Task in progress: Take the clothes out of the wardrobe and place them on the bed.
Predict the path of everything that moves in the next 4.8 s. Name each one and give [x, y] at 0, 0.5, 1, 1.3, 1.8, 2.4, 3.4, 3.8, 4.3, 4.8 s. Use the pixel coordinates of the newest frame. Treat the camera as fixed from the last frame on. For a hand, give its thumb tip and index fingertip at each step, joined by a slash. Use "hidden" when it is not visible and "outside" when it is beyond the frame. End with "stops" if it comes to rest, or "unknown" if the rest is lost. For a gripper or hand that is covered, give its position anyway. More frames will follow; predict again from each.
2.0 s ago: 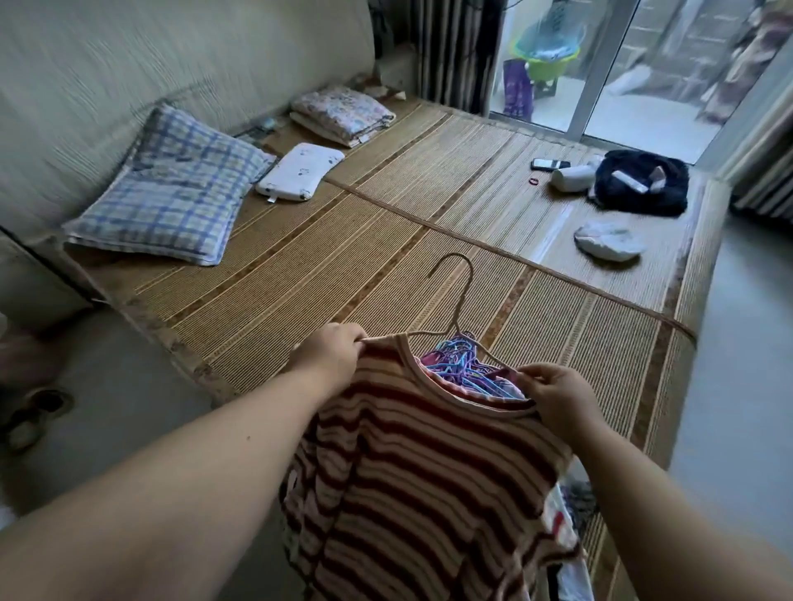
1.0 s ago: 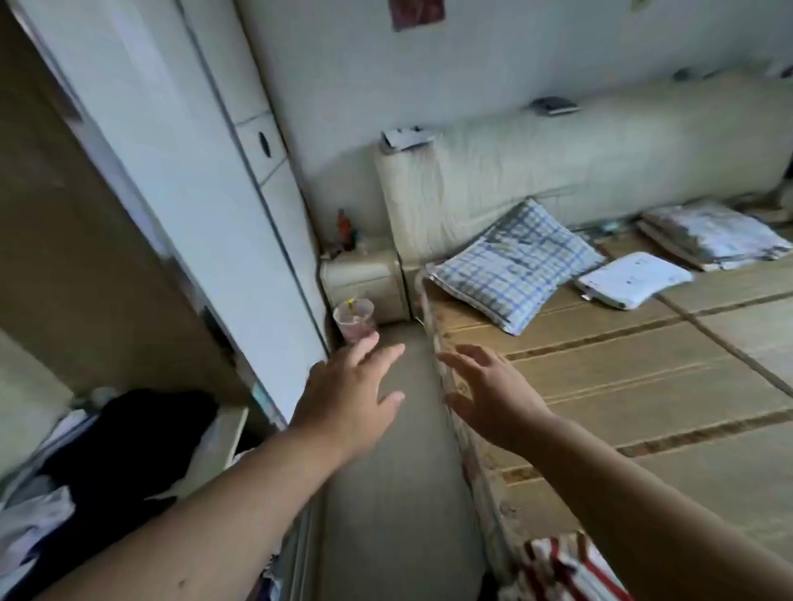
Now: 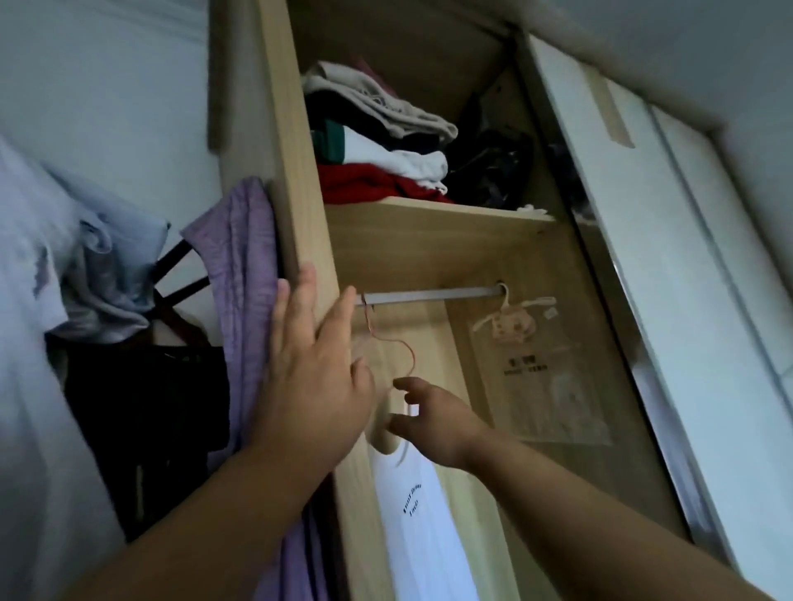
white tank top on pink hanger: [419, 527] [419, 527] [421, 456] [440, 438] [450, 462] outside hidden hidden hidden outside
left hand: [362, 353]/[350, 279] [341, 309]/[295, 219] [349, 308]/[297, 225] [347, 309]/[296, 221] [352, 317]/[303, 237] [622, 435]/[592, 404] outside unknown
right hand: [384, 416]/[393, 375] [361, 357]/[375, 352] [367, 343]/[373, 347] [421, 332]/[431, 327] [462, 305]/[462, 308] outside unknown

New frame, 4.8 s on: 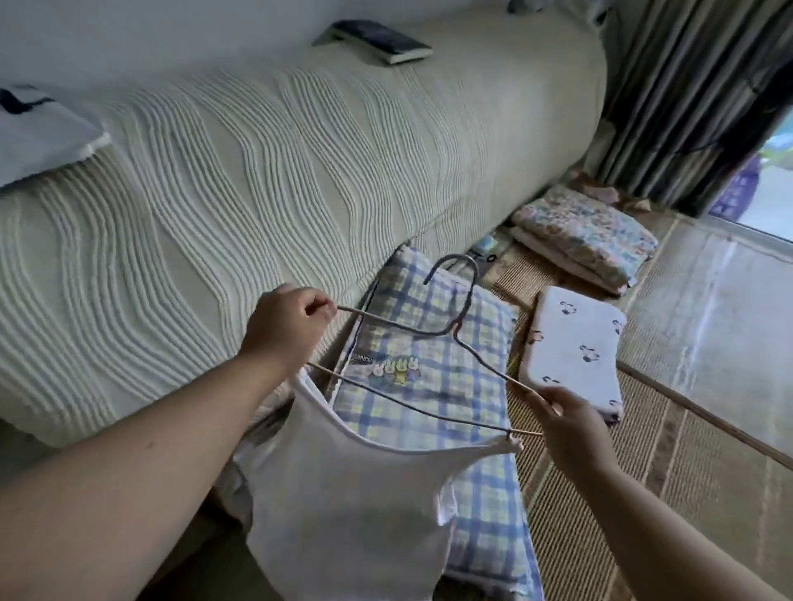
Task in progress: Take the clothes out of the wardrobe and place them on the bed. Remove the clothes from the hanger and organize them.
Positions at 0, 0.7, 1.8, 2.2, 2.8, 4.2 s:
white tank top on pink hanger: [353, 508] [396, 471] hidden hidden hidden [372, 467]
left hand: [328, 304]/[326, 305] [459, 383]/[455, 345] unknown
right hand: [527, 393]/[523, 395] [498, 409]/[520, 378] unknown

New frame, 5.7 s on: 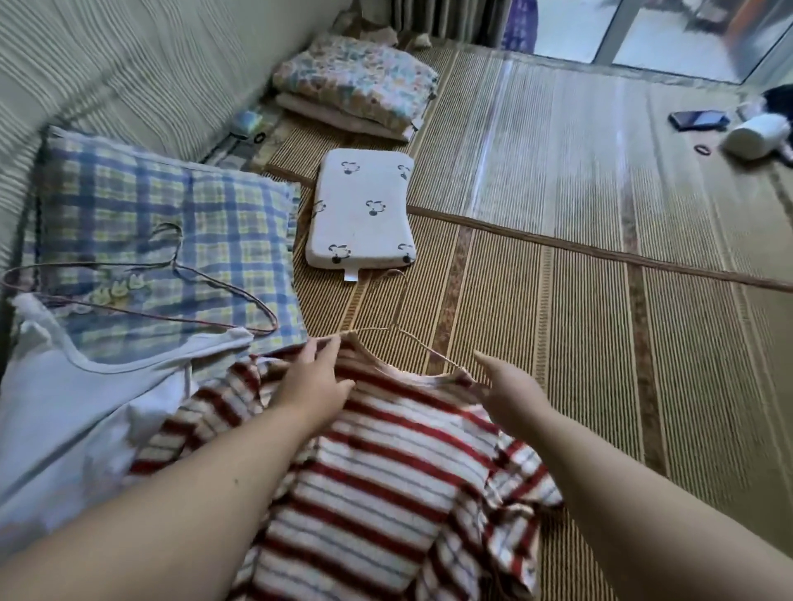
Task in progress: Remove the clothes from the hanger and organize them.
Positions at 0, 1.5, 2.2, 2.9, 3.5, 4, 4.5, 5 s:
red and white striped shirt on hanger: [372, 496] [385, 424] stops
brown white-striped pants on purple hanger: outside outside outside outside outside [665, 292] [618, 325] [618, 325]
left hand: [351, 375]/[335, 332] outside outside outside outside [638, 252]/[638, 261] [629, 299]/[603, 252] outside
right hand: [470, 386]/[471, 348] outside outside outside outside outside [754, 331]/[766, 303] outside

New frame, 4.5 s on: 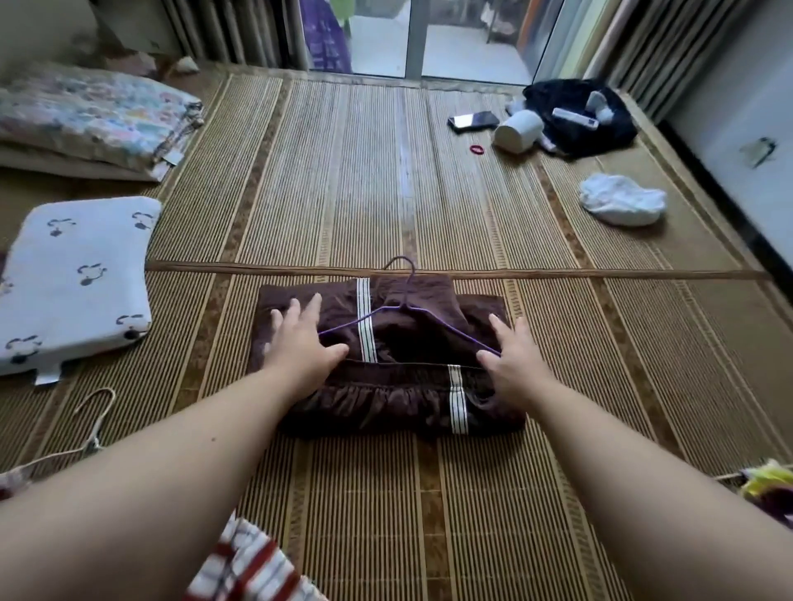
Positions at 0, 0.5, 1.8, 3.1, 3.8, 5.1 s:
left hand: [344, 344]/[311, 291] [557, 558]/[531, 448] outside unknown
right hand: [477, 349]/[490, 312] [628, 512]/[628, 449] outside unknown

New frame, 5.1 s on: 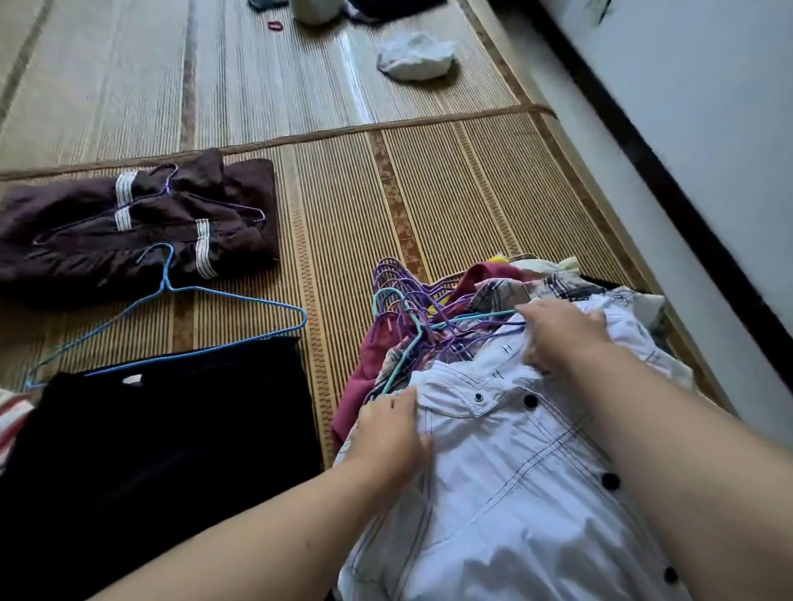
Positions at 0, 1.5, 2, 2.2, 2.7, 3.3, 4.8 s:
white dark-buttoned jacket on hanger: [520, 496] hidden hidden hidden outside outside [516, 104]

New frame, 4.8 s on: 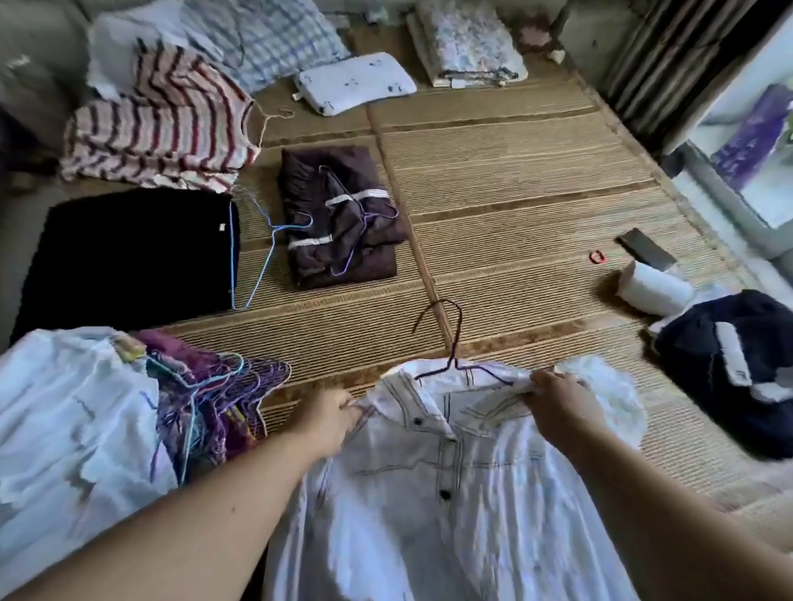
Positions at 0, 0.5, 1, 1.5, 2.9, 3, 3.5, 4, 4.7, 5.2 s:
white dark-buttoned jacket on hanger: [446, 508] [207, 486] [207, 486] [207, 486] [207, 486] [207, 486] [207, 486] [207, 486] hidden hidden
white collared short-sleeve shirt on hanger: [68, 440] [68, 440] [68, 440] [68, 440] outside outside outside outside outside outside
left hand: [357, 405]/[357, 414] [335, 410]/[319, 378] [69, 538]/[78, 467] outside outside outside unknown
right hand: [520, 388]/[530, 392] [448, 393]/[454, 360] [177, 511]/[188, 448] [23, 569]/[87, 514] outside outside unknown

